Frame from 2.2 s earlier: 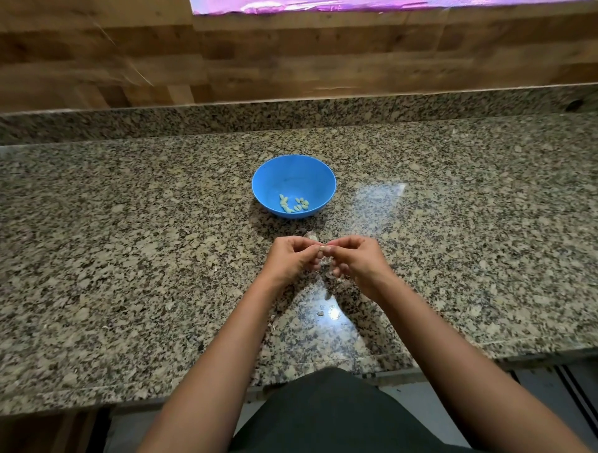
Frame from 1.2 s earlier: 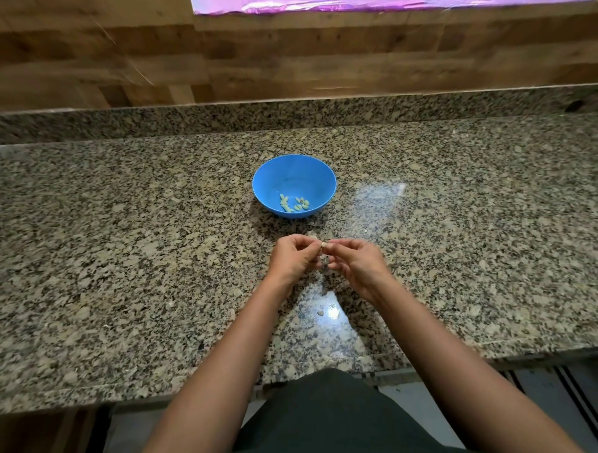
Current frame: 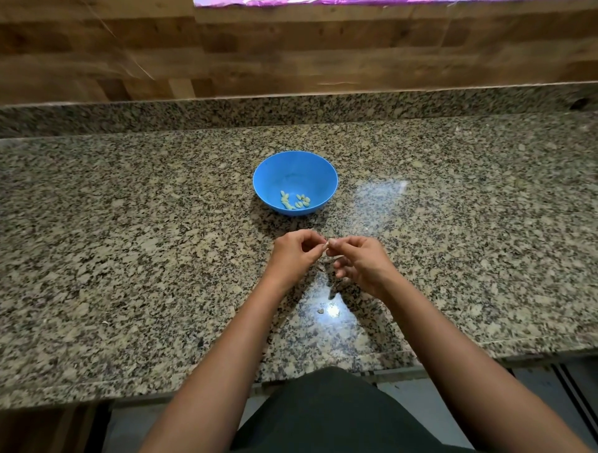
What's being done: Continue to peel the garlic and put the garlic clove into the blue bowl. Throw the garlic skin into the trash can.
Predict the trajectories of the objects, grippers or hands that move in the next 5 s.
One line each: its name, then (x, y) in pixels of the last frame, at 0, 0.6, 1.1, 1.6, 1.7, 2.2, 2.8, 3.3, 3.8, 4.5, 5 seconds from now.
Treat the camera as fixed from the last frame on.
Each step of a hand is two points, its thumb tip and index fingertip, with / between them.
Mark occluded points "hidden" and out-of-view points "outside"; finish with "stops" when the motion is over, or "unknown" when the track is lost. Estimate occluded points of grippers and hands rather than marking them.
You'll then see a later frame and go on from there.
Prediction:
garlic clove: (328, 245) (348, 223) hidden hidden hidden hidden (393, 254) (375, 264) (263, 333) outside outside
garlic skin scraps: (320, 311) hidden hidden hidden hidden hidden hidden (337, 286) (231, 339) outside outside
left hand: (326, 244)/(326, 242) (320, 250)/(313, 235) (309, 249)/(303, 236) (305, 253)/(303, 239) (304, 252)/(302, 239) (331, 288)/(313, 249) (387, 263)/(379, 232) (332, 298)/(336, 283) (230, 337)/(229, 331) outside outside
right hand: (330, 242)/(327, 249) (351, 222)/(351, 223) (330, 230)/(328, 217) (331, 258)/(325, 241) (319, 273)/(320, 251) (338, 269)/(332, 263) (394, 254)/(393, 248) (374, 266)/(373, 260) (260, 336)/(256, 331) outside outside

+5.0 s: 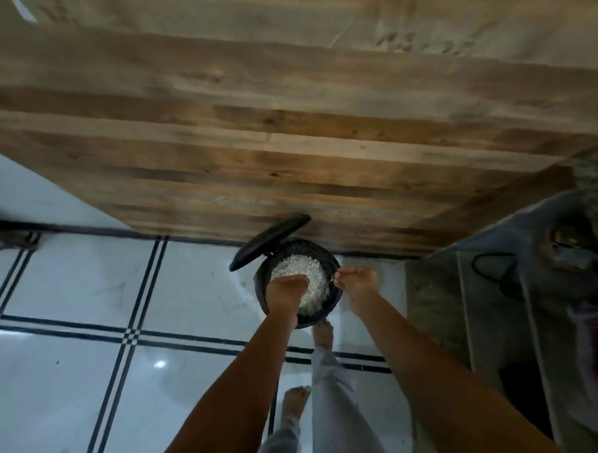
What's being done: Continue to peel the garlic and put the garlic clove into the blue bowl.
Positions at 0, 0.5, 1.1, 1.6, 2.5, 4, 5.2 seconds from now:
garlic clove: (336, 277) (336, 258) outside hidden hidden hidden hidden
left hand: (304, 283)/(301, 284) (303, 272)/(308, 268) outside unknown
right hand: (341, 281)/(340, 276) (331, 261)/(332, 264) outside unknown

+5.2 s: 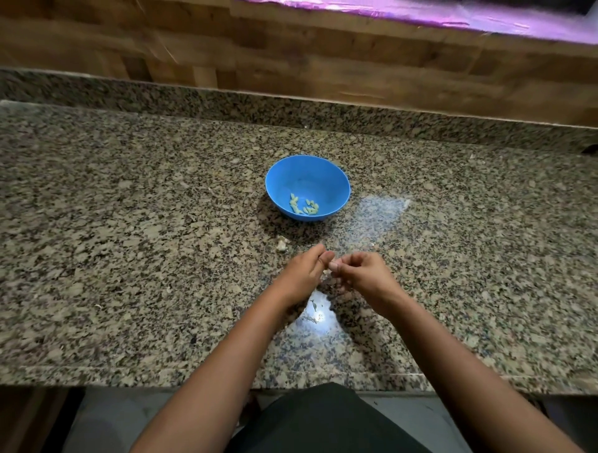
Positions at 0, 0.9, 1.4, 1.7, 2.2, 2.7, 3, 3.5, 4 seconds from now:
garlic clove: (333, 264) (336, 261) (344, 263) (339, 257) (338, 259) (339, 270) (339, 276) (342, 273) (342, 260)
left hand: (333, 253)/(327, 266) (333, 245)/(328, 263) (338, 259)/(339, 261) (337, 254)/(341, 259) (337, 260)/(332, 250) (336, 270)/(323, 260) (334, 279)/(322, 270) (334, 275)/(335, 271) (339, 259)/(343, 259)
right hand: (329, 264)/(331, 270) (343, 264)/(337, 268) (344, 264)/(340, 270) (347, 258)/(342, 261) (339, 260)/(336, 266) (343, 273)/(339, 277) (343, 279)/(342, 284) (347, 267)/(341, 266) (345, 264)/(339, 267)

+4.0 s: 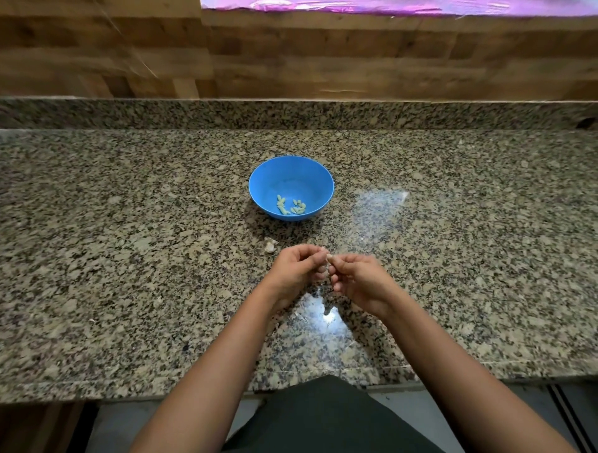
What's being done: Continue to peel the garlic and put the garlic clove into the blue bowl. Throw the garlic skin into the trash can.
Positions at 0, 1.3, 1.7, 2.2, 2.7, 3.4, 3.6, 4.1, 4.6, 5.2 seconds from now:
garlic clove: (328, 257) (321, 263) (328, 261) (335, 254) (342, 248) (359, 254) (376, 254) (376, 263) (320, 288) outside
garlic skin scraps: hidden hidden hidden hidden hidden hidden hidden (353, 277) (307, 305) outside
left hand: (326, 256)/(329, 256) (319, 266)/(318, 256) (332, 264)/(325, 254) (333, 261)/(336, 258) (328, 246)/(326, 250) (351, 306)/(336, 257) (371, 279)/(360, 242) (351, 292)/(355, 271) (305, 310)/(309, 297) outside
right hand: (331, 261)/(324, 264) (336, 258)/(334, 261) (329, 265)/(327, 262) (338, 259)/(334, 256) (344, 252)/(342, 250) (358, 256)/(355, 256) (374, 255)/(373, 254) (375, 264)/(375, 263) (321, 290)/(317, 290) outside

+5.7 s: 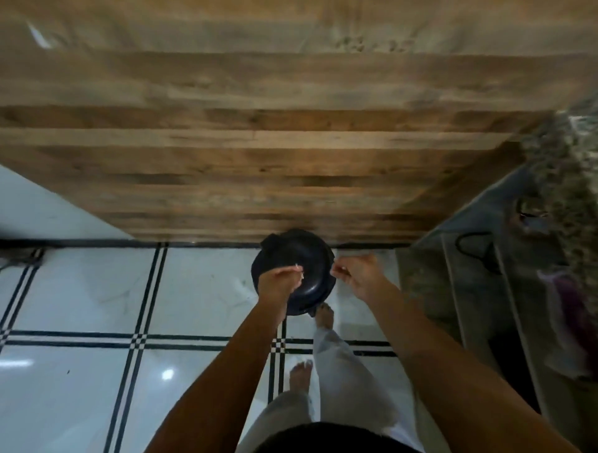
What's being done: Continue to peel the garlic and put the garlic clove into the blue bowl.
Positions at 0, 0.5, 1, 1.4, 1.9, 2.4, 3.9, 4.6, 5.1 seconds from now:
garlic clove: (334, 269) (338, 250) (342, 233) outside outside outside hidden hidden hidden
left hand: (302, 275)/(302, 273) (301, 244)/(302, 250) (325, 233)/(332, 235) outside outside outside outside outside outside
right hand: (333, 263)/(336, 262) (302, 243)/(299, 251) (343, 234)/(339, 236) outside outside outside outside outside outside

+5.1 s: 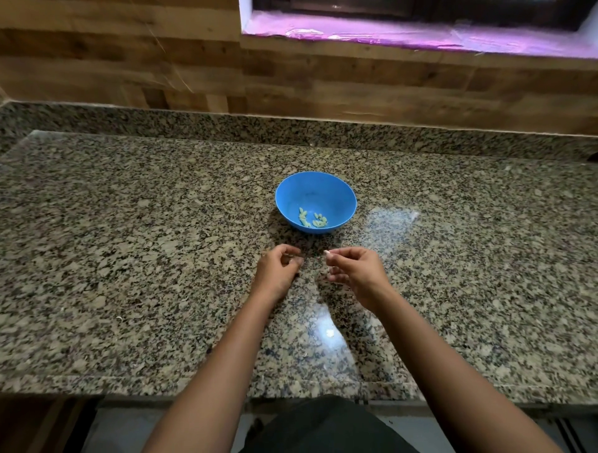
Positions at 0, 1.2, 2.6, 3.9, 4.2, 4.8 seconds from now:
garlic clove: (327, 253) (340, 275) (336, 263) (341, 274) (346, 272) (352, 266)
partial garlic bulb: (295, 259) (287, 268) hidden hidden hidden hidden
left hand: (300, 258)/(299, 254) (333, 270)/(331, 279) (333, 253)/(334, 268) (326, 265)/(325, 273) (331, 278)/(320, 276) (337, 268)/(341, 267)
right hand: (327, 256)/(327, 258) (340, 274)/(336, 279) (337, 262)/(340, 271) (346, 276)/(341, 276) (348, 276)/(347, 275) (356, 269)/(354, 267)

